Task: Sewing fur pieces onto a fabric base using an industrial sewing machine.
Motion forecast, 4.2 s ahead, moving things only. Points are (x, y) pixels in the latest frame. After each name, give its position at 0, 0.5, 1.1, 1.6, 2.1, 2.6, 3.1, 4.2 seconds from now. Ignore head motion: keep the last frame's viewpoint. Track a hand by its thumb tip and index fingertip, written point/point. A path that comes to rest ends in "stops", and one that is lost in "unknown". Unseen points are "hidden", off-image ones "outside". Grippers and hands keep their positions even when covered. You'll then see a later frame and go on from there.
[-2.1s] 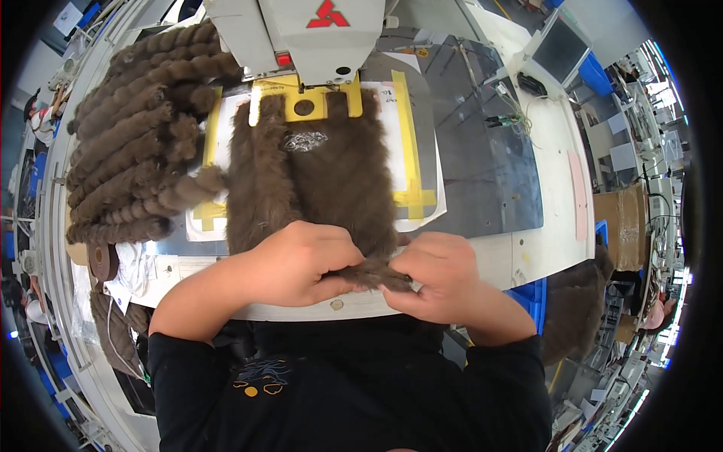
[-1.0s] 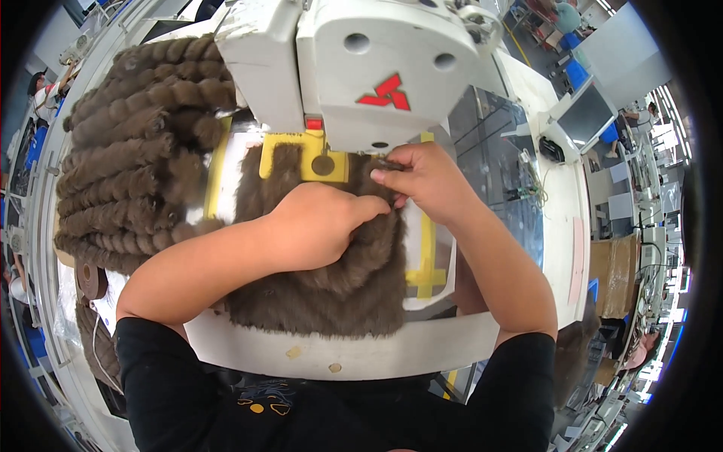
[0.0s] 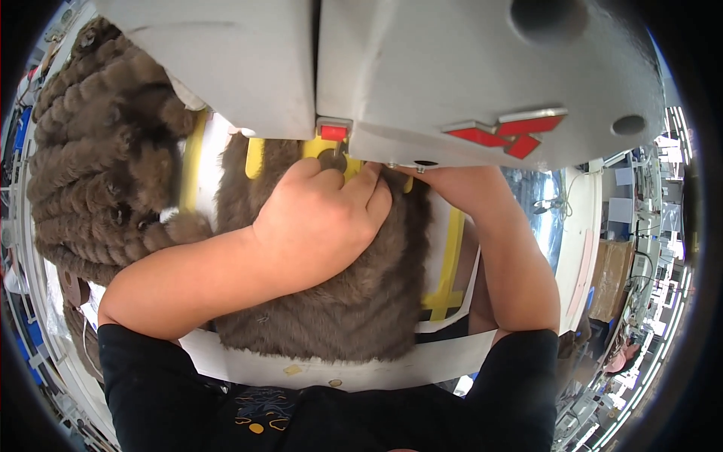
left hand: (352, 212)/(371, 183) (352, 212)/(364, 194) (359, 210)/(365, 197) (356, 207)/(362, 194) (359, 203)/(370, 183) (354, 205)/(366, 184) (352, 210)/(361, 188) (347, 227)/(374, 200)
right hand: (394, 159)/(399, 130) (411, 153)/(412, 133) (413, 152)/(414, 131) (407, 150)/(413, 120) (420, 190)/(397, 175) (415, 200)/(398, 179) (413, 196)/(399, 184) (428, 191)/(403, 174)

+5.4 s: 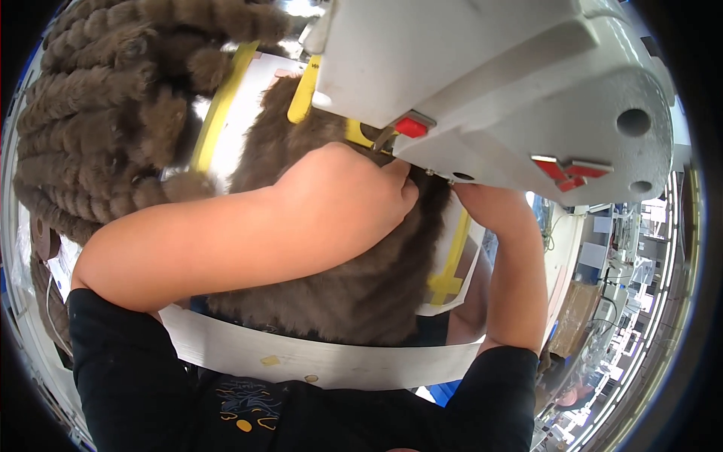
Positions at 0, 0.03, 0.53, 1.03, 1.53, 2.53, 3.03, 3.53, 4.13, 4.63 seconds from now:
brown fur panel with silver emblem: (333, 288) (333, 288) (333, 288) (333, 288) (333, 288) (333, 288) (333, 288) (383, 280) (408, 332) (495, 380)
twisted brown fur strip: (367, 258) (367, 258) (351, 255) (345, 252) (343, 262) (346, 291) (335, 283) (370, 278) (382, 324) (448, 366)
left hand: (358, 207)/(379, 185) (355, 207)/(377, 185) (354, 196)/(367, 176) (347, 191)/(366, 175) (350, 200)/(371, 181) (343, 228)/(369, 207) (331, 223)/(359, 198) (345, 304)/(339, 287) (349, 356)/(349, 350) (334, 345)/(346, 299)
right hand: (454, 164)/(447, 153) (454, 163)/(446, 152) (450, 185)/(444, 161) (426, 205)/(402, 176) (428, 208)/(403, 184) (428, 228)/(407, 214) (424, 228)/(400, 210) (445, 234)/(428, 218) (449, 275)/(442, 239) (513, 346)/(526, 328)

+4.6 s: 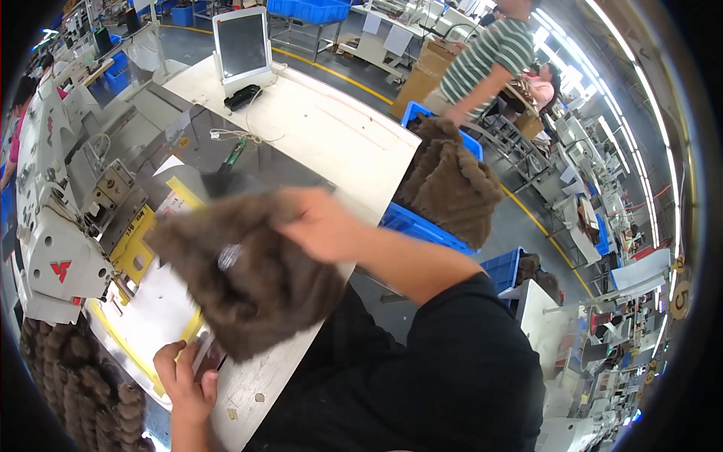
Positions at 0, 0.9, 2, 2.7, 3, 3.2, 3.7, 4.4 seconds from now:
brown fur panel with silver emblem: (251, 275) (435, 186) hidden hidden hidden hidden hidden hidden
brown fur panel with black straps: hidden hidden hidden outside outside outside (120, 451) (196, 387)
left hand: (220, 374)/(192, 350) (205, 356)/(187, 341) outside outside outside unknown
right hand: (273, 224)/(254, 208) (457, 162)/(463, 166) (270, 194)/(279, 182) (289, 179)/(284, 168) (286, 175)/(282, 164) (288, 172)/(283, 162) (211, 358)/(155, 318) (240, 338)/(207, 323)

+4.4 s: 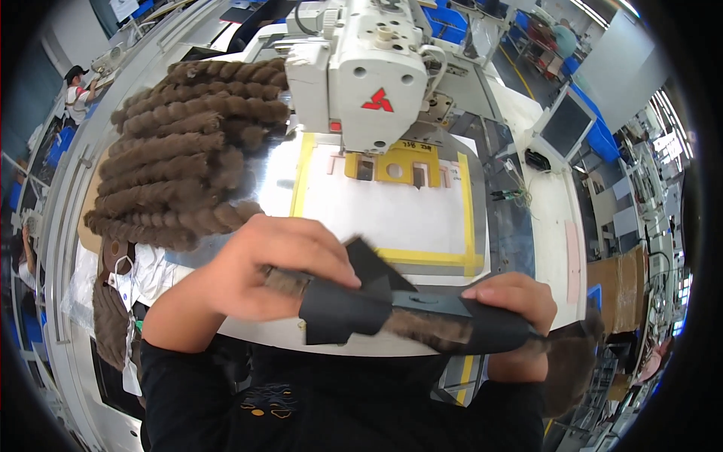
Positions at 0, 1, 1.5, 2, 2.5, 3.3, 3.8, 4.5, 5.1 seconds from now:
brown fur panel with black straps: (407, 316) (372, 300) (384, 262) (384, 259) (386, 244) (382, 232) (380, 230) (389, 236) (387, 233)
left hand: (321, 310)/(345, 282) (329, 180)/(319, 179) (322, 129)/(316, 128) (336, 222)/(322, 198) (337, 205)/(335, 186) (342, 198)/(337, 185) (331, 202)/(336, 175) (324, 192)/(331, 174) (326, 188)/(332, 172)
right hand: (474, 325)/(475, 296) (446, 202)/(461, 213) (460, 158)/(464, 156) (454, 231)/(458, 216) (447, 215)/(450, 200) (451, 203)/(450, 180) (452, 200)/(450, 179) (442, 203)/(442, 189) (445, 198)/(444, 183)

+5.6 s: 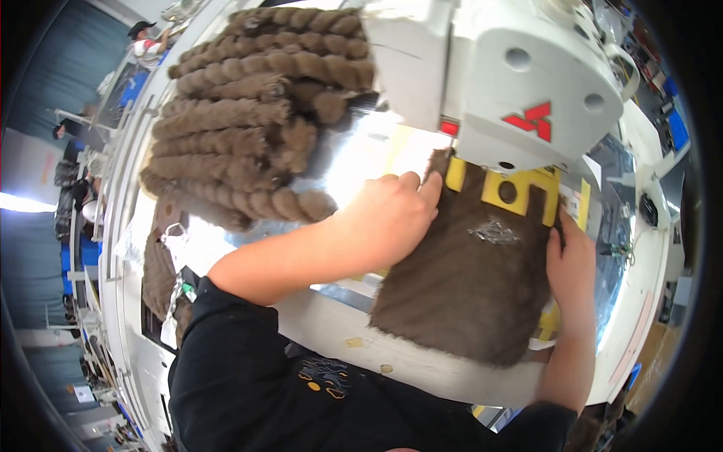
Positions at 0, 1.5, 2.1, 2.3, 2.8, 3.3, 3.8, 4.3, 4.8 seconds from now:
brown fur panel with black straps: (469, 271) (487, 270) stops
twisted brown fur strip: (251, 202) (482, 288) (468, 275) (436, 288) (468, 358) (474, 359) (441, 309) (436, 340) (435, 330)
left hand: (420, 203)/(422, 178) (449, 275)/(504, 223) (437, 312)/(481, 187) (325, 318)/(414, 176) (466, 335)/(480, 306) (478, 330)/(502, 304) (461, 257)/(500, 264) (455, 296)/(472, 297) (459, 287)/(458, 293)
right hand: (557, 229)/(560, 205) (538, 389)/(539, 379) (505, 357)/(522, 339) (472, 384)/(498, 364) (457, 346)/(476, 322) (478, 323)/(481, 306) (506, 332)/(553, 287) (505, 340)/(521, 331) (494, 331)/(510, 318)

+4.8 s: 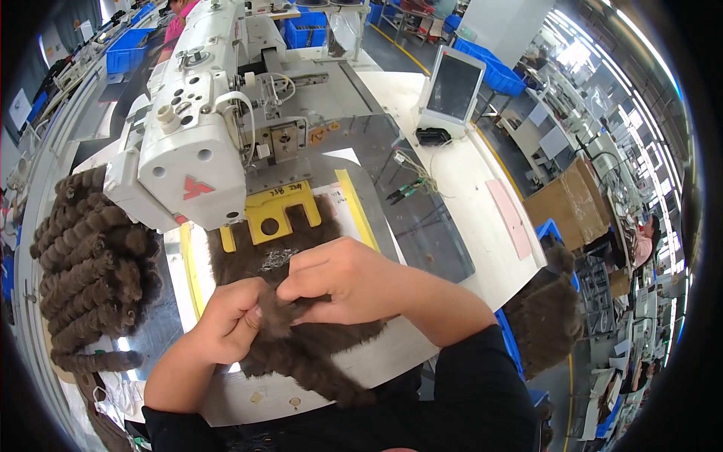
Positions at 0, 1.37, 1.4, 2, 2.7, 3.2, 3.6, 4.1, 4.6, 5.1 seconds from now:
twisted brown fur strip: (291, 350) (298, 351) (298, 351) (290, 319) (285, 310) (284, 313) (277, 308) stops
left hand: (262, 309)/(265, 313) (263, 312)/(269, 300) (263, 312)/(270, 300) (285, 279)/(295, 259) (252, 283)/(257, 259) (245, 269)/(248, 242) (244, 271)/(248, 252) (246, 265)/(247, 250) (246, 271)/(245, 253) (242, 269)/(244, 245)
right hand: (301, 319)/(297, 302) (284, 324)/(290, 308) (286, 323)/(292, 308) (278, 230)/(285, 235) (258, 236)/(257, 213) (251, 229)/(250, 204) (257, 222)/(252, 206) (270, 224)/(268, 218) (280, 264)/(265, 248) (274, 256)/(266, 245)

